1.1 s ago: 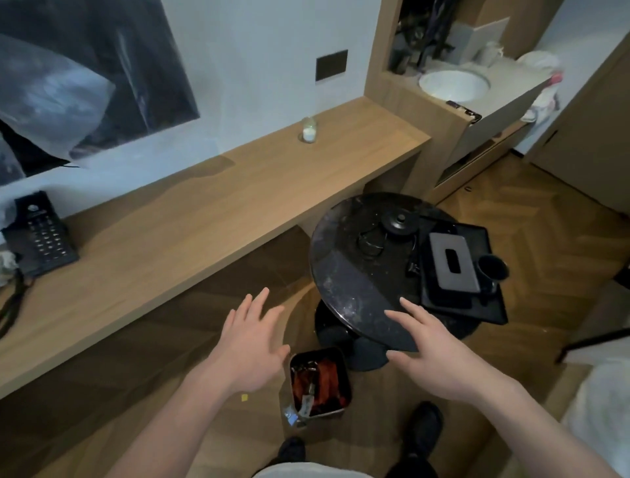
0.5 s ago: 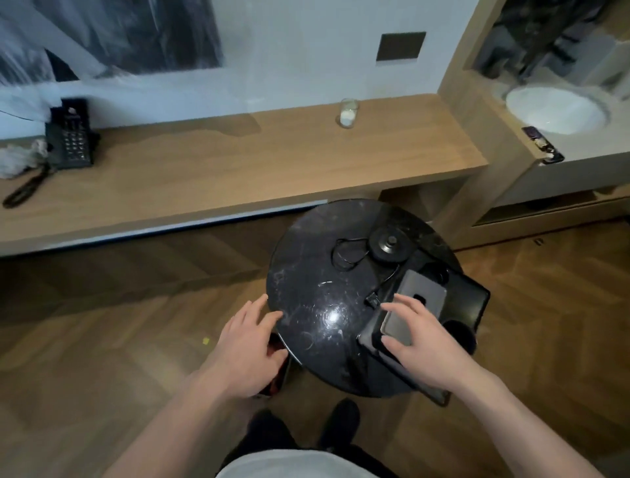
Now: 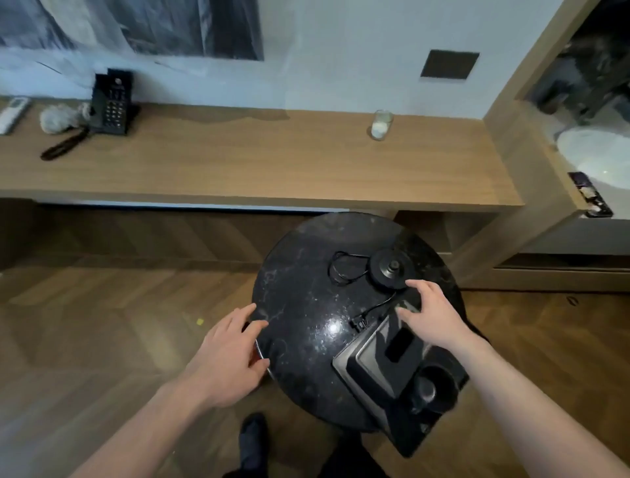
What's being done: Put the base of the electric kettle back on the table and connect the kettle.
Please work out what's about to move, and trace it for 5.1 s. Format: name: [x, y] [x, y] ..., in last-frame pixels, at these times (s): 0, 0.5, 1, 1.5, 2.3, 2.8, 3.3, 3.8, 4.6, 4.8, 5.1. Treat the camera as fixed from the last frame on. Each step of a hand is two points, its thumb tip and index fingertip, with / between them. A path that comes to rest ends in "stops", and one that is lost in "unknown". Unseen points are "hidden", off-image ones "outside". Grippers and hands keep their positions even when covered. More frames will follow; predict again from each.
round black kettle base with power cord: [392, 268] [388, 266] [374, 268] [351, 240] outside outside outside outside outside outside outside
left hand: [269, 356]/[267, 316] [282, 343]/[266, 317] [306, 339]/[285, 313] [323, 309]/[301, 284] outside outside outside outside outside outside outside
right hand: [397, 309]/[406, 284] [389, 279]/[409, 252] [375, 278]/[386, 252] [361, 247]/[350, 226] [194, 361]/[199, 339] [112, 297]/[132, 316] outside outside outside outside outside

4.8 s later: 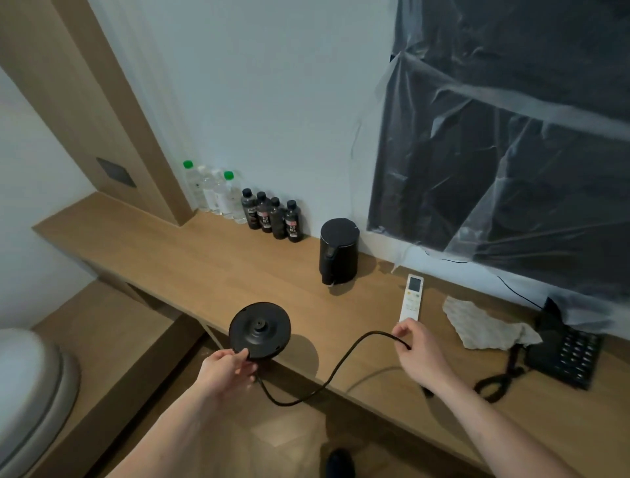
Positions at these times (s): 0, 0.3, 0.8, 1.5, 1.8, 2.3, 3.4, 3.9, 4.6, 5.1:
round black kettle base with power cord: [260, 330] [269, 305] [281, 281] [286, 283] [287, 284] hidden hidden hidden hidden hidden
black electric kettle: [339, 251] [339, 251] [339, 251] [332, 247] [307, 253] [296, 253] [312, 239] [314, 223] stops
left hand: [247, 354]/[242, 354] [256, 325]/[254, 331] [266, 295]/[261, 295] [272, 295]/[267, 289] [269, 301]/[274, 294] [274, 291]/[283, 278] [310, 258]/[309, 257] [317, 244]/[314, 247] [314, 248]/[304, 250] [286, 266]/[288, 249]
right hand: [395, 343]/[392, 336] [382, 322]/[377, 317] [354, 311]/[350, 296] [324, 251]/[326, 252] [306, 263]/[307, 259] [298, 262]/[298, 267] [328, 248]/[330, 238] [332, 231]/[349, 226] [352, 329]/[355, 322] [312, 309]/[327, 297]

